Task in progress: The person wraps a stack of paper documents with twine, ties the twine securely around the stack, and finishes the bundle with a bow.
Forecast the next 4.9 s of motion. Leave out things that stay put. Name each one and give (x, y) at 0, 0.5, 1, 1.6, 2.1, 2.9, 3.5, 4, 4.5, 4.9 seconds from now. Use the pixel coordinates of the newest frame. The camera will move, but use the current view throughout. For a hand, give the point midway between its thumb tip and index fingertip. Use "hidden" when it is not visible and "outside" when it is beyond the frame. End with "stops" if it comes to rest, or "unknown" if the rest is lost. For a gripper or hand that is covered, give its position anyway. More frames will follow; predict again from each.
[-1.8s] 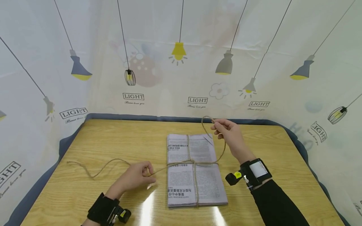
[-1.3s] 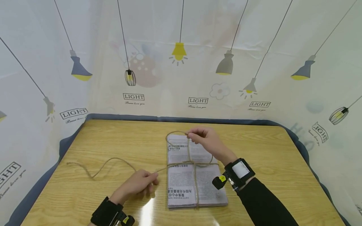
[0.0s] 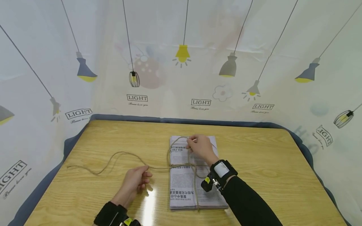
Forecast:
left hand: (151, 164) (152, 164) (149, 165) (155, 159) (149, 138) (195, 137) (194, 145) stops
right hand: (187, 140) (192, 143) (207, 153) (208, 157) (206, 153) (201, 151) (202, 151) (202, 151) (203, 150) (195, 156)

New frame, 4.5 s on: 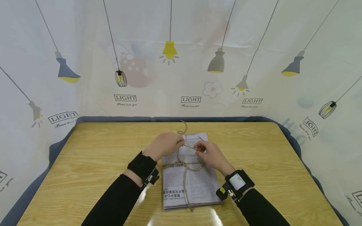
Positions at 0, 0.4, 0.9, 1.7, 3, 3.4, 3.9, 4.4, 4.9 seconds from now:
left hand: (183, 144) (184, 143) (186, 144) (187, 145) (182, 142) (178, 141) (173, 142) (166, 142) (153, 142)
right hand: (195, 148) (186, 155) (187, 143) (187, 149) (209, 148) (214, 145) (215, 146) (215, 147) (223, 147)

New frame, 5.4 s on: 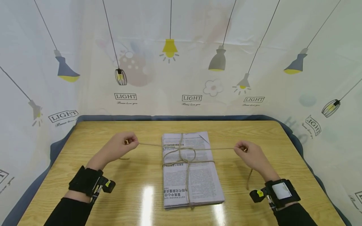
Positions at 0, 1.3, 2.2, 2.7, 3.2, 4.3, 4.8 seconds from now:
left hand: (141, 143) (139, 153) (173, 156) (164, 157) (159, 158) (155, 159) (157, 159)

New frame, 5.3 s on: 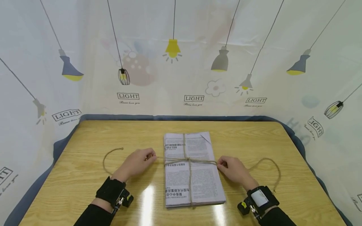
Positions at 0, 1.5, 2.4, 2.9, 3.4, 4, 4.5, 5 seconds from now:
left hand: (158, 156) (141, 149) (178, 138) (185, 142) (185, 153) (183, 155) (188, 150) (200, 141)
right hand: (216, 163) (223, 156) (191, 139) (194, 138) (206, 135) stops

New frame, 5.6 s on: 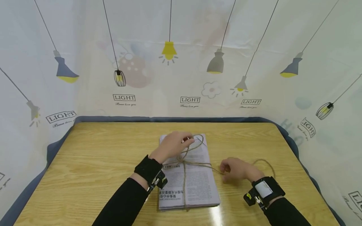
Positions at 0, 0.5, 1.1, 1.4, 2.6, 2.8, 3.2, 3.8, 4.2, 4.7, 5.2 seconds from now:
left hand: (194, 140) (194, 140) (195, 141) (194, 140) (188, 137) (183, 139) (178, 142) (169, 139) (163, 148) (163, 156) (169, 170)
right hand: (220, 171) (226, 155) (197, 131) (190, 130) (198, 139) (199, 139) (201, 139) (201, 138) (201, 137) (202, 135) (200, 134)

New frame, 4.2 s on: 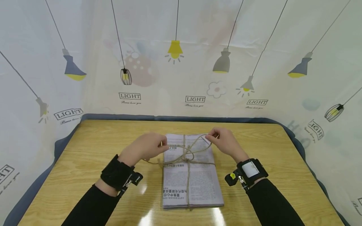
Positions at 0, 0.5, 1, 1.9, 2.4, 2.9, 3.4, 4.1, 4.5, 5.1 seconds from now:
tan jute twine: (187, 157) (187, 157) (186, 158) (186, 159) (185, 159) (186, 159) (186, 158) (187, 158) (186, 160) (182, 162)
left hand: (168, 147) (168, 155) (174, 169) (192, 140) (191, 137) (186, 134) (180, 132) (174, 133) stops
right hand: (206, 136) (207, 135) (205, 134) (199, 134) (190, 157) (182, 175) (197, 162) (209, 156) (202, 158) (192, 165)

